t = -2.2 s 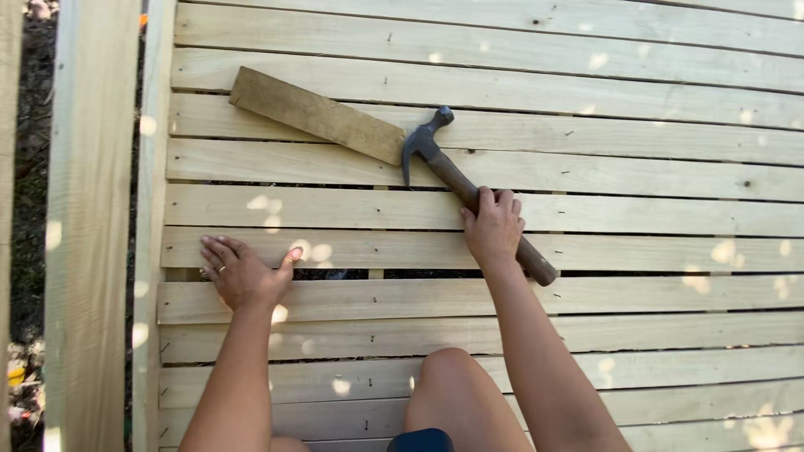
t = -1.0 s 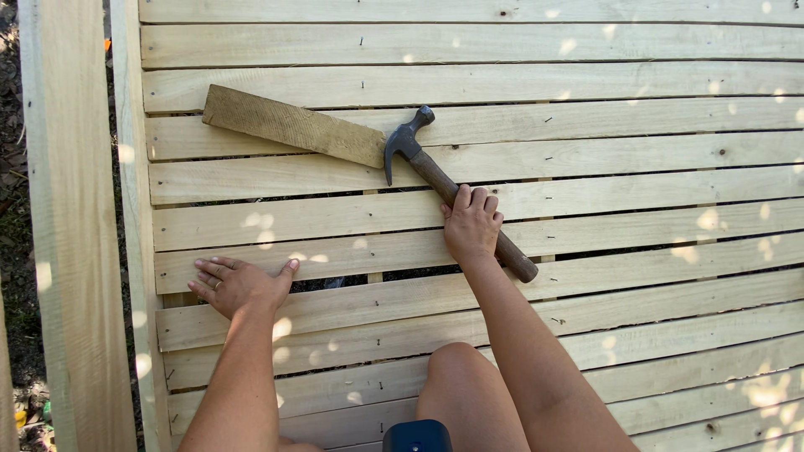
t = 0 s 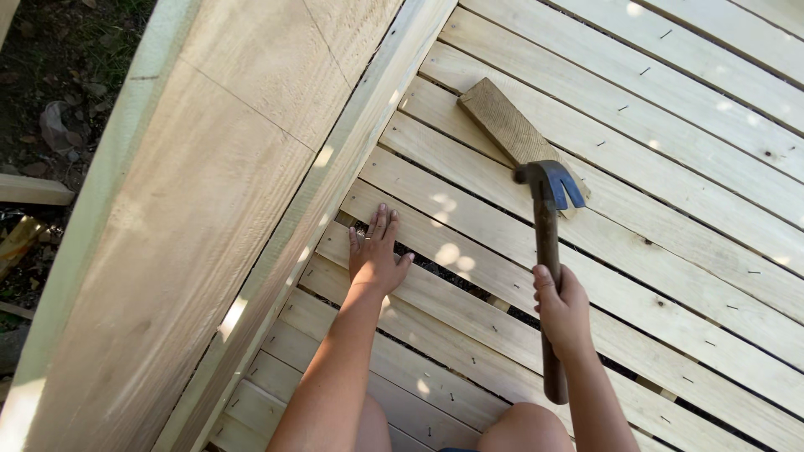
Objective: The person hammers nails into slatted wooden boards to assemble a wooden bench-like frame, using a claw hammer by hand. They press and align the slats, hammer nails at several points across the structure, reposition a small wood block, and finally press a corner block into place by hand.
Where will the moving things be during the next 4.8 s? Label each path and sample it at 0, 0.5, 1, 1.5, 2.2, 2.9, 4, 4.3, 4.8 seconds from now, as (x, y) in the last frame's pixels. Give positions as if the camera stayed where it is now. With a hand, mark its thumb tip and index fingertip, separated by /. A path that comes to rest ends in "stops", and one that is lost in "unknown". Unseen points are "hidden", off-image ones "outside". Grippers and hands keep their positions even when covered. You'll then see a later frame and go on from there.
claw hammer with wooden handle: (546, 251) (455, 239) (458, 225) (451, 248) (402, 240) (383, 239) (503, 257) (528, 261) (642, 247)
left hand: (410, 258)/(394, 211) (394, 241)/(384, 220) (394, 235)/(383, 213) (394, 252)/(376, 219) (360, 264)/(335, 247) (352, 262)/(343, 253) (349, 267)/(341, 259) (370, 267)/(358, 255) (497, 200)/(470, 168)
right hand: (538, 266)/(534, 275) (441, 240)/(450, 246) (448, 228)/(458, 237) (435, 256)/(447, 253) (395, 251)/(408, 256) (377, 253)/(397, 255) (490, 268)/(503, 273) (520, 270)/(533, 278) (625, 249)/(654, 247)

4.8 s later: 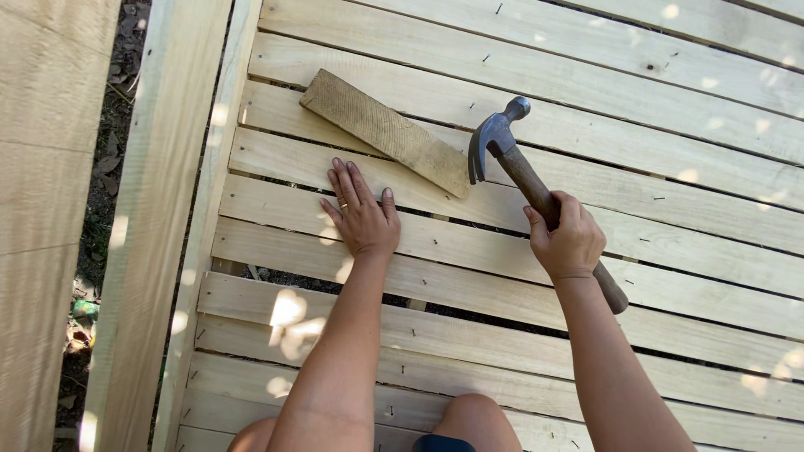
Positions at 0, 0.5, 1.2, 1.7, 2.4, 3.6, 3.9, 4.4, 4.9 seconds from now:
claw hammer with wooden handle: (540, 201) (544, 168) stops
pale wooden slat: (477, 340) (477, 340) (477, 340) (477, 340) (477, 340) (429, 327) (433, 307) (426, 309) (459, 330)
left hand: (388, 188)/(347, 161) (390, 187)/(355, 156) (393, 185)/(359, 159) (384, 171)/(349, 141) (273, 279)/(239, 282) (261, 280)/(234, 273) (266, 279)/(260, 266) (275, 280)/(243, 260) (270, 286)/(237, 268)
right hand: (526, 206)/(553, 197) (471, 217)/(473, 183) (470, 210)/(480, 170) (464, 200)/(474, 158) (465, 191)/(475, 145) (308, 297)/(323, 251) (301, 296)/(319, 247) (314, 295)/(319, 249) (331, 310)/(315, 271)

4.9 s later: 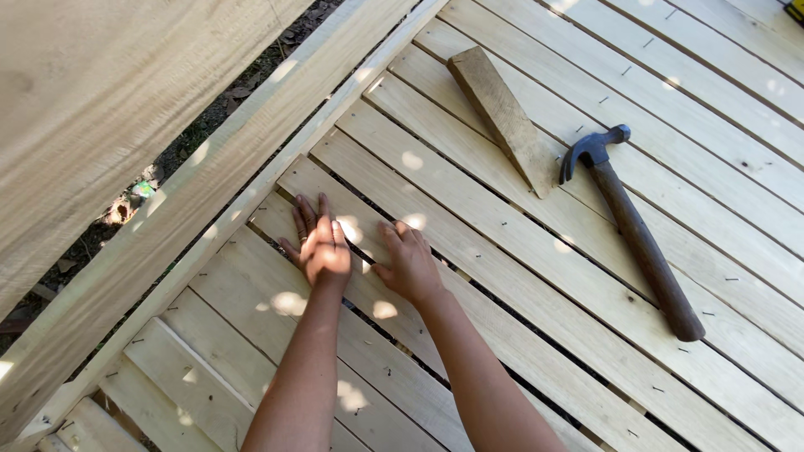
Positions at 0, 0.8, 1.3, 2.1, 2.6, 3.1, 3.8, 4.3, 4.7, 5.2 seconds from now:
claw hammer with wooden handle: (631, 226) (631, 226) (631, 226) (631, 226) (631, 226) (631, 226) (631, 226) (631, 221) (475, 223) (349, 190)
pale wooden slat: (500, 330) (560, 394) (585, 410) (580, 407) (556, 374) (532, 346) (532, 295) (430, 274) stops
left hand: (336, 221)/(320, 191) (328, 229)/(287, 218) (325, 242)/(304, 221) (452, 286)/(460, 266) (368, 252)/(337, 225) (359, 238)/(333, 212) (357, 232)/(334, 206) (357, 233)/(332, 207) (357, 228)/(333, 203) (360, 227)/(334, 198)
right hand: (377, 269)/(383, 224) (417, 313)/(443, 282) (414, 318)/(442, 285) (426, 319)/(452, 284) (425, 307)/(462, 273) (428, 295)/(458, 260) (432, 284)/(457, 253) (597, 195)/(635, 186) (458, 206)/(464, 209) (327, 184)/(345, 171)

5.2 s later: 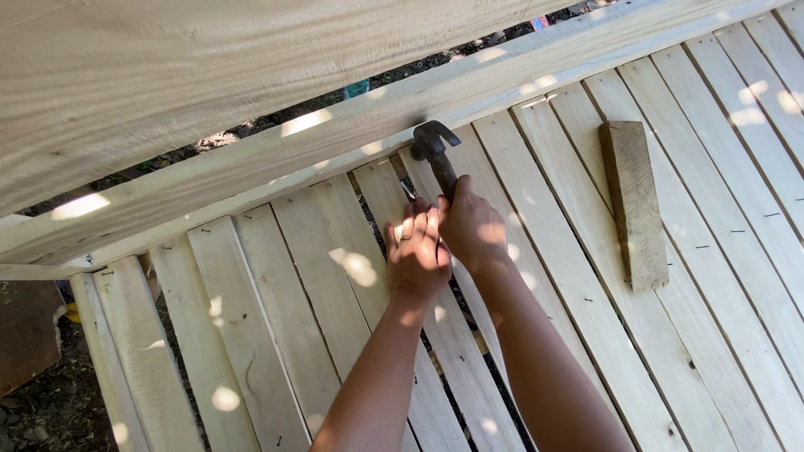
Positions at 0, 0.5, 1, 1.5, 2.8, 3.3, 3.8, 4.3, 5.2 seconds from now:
claw hammer with wooden handle: (460, 213) (465, 204) (464, 201) (478, 201) (502, 191) (557, 278) stops
pale wooden slat: (465, 370) (465, 370) (465, 370) (465, 370) (465, 370) (465, 370) (446, 334) (448, 339) (503, 443)
left hand: (441, 246)/(432, 206) (443, 241)/(433, 207) (441, 244)/(432, 213) (441, 248)/(431, 212) (430, 237)/(408, 205) (423, 231)/(412, 204) (402, 184)/(384, 157) (400, 214)/(399, 206) (389, 272)/(384, 249)
right hand: (440, 195)/(462, 191) (444, 188)/(466, 187) (444, 188)/(466, 187) (460, 190)/(481, 189) (484, 177)/(503, 187) (464, 261)/(473, 230) (460, 262)/(471, 233) (461, 262)/(472, 233) (447, 378)/(484, 359)

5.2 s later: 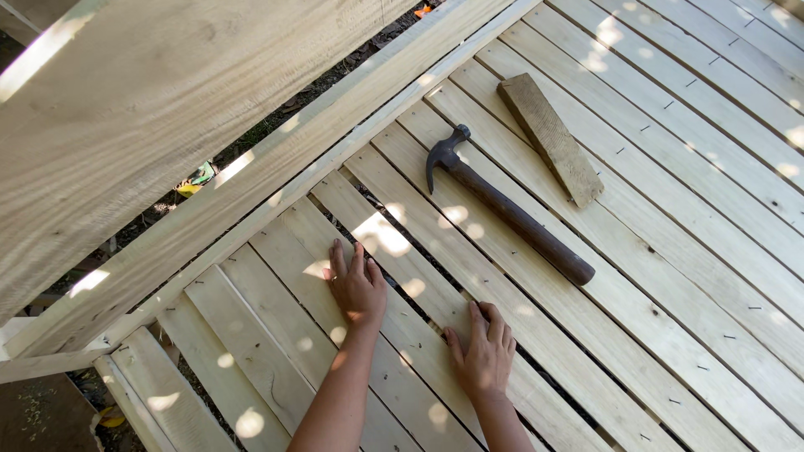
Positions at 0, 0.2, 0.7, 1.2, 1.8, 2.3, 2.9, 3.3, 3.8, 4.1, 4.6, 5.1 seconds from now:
pale wooden slat: (518, 370) (515, 377) (481, 350) (474, 338) (477, 308) (484, 311) (494, 330) (499, 348) (535, 390) (534, 400) stops
left hand: (370, 260)/(359, 243) (371, 261)/(367, 244) (370, 256)/(348, 232) (372, 252)/(358, 230) (365, 245)/(348, 213) (380, 244)/(358, 217) (381, 253)/(364, 230) (376, 266)/(361, 238) (366, 272)/(353, 245) (363, 274)/(350, 245) (388, 289)/(353, 243) (397, 301)/(352, 241)
right hand: (447, 329)/(473, 301) (436, 331)/(470, 298) (385, 267)/(408, 231) (383, 264)/(405, 242) (386, 269)/(412, 215) (386, 266)/(411, 215) (402, 295)/(435, 252) (402, 299)/(433, 269) (389, 311)/(427, 278) stops

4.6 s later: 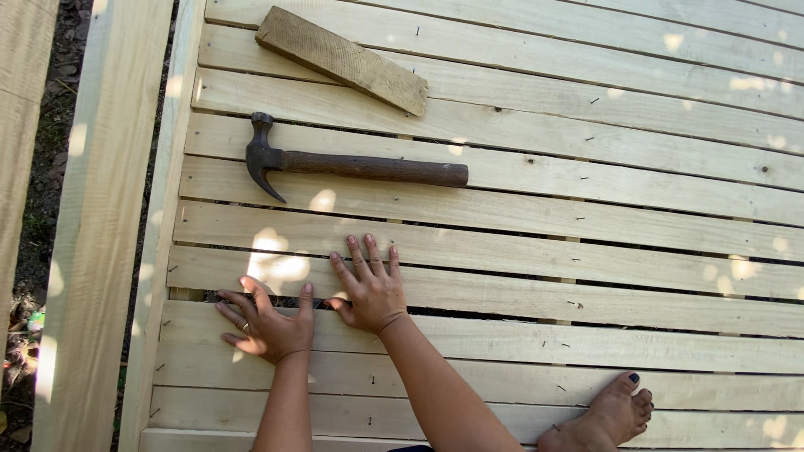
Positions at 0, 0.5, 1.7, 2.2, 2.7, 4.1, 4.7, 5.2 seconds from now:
claw hammer with wooden handle: (348, 166) (348, 166) (316, 181) (260, 251) (259, 240) (241, 246) (198, 256) (196, 262)
pale wooden slat: (471, 293) (467, 292) (329, 273) stops
left hand: (310, 286)/(245, 275) (326, 290)/(243, 275) (321, 266)/(238, 253) (298, 248)/(221, 255) (280, 249)/(213, 255) (280, 252)/(218, 245) stops
right hand: (327, 300)/(332, 254) (326, 300)/(332, 251) (343, 196)/(356, 177) (286, 243)/(298, 255) (289, 239)/(303, 236) (273, 241)/(293, 240) (242, 247)/(258, 235) (240, 253)/(249, 239)

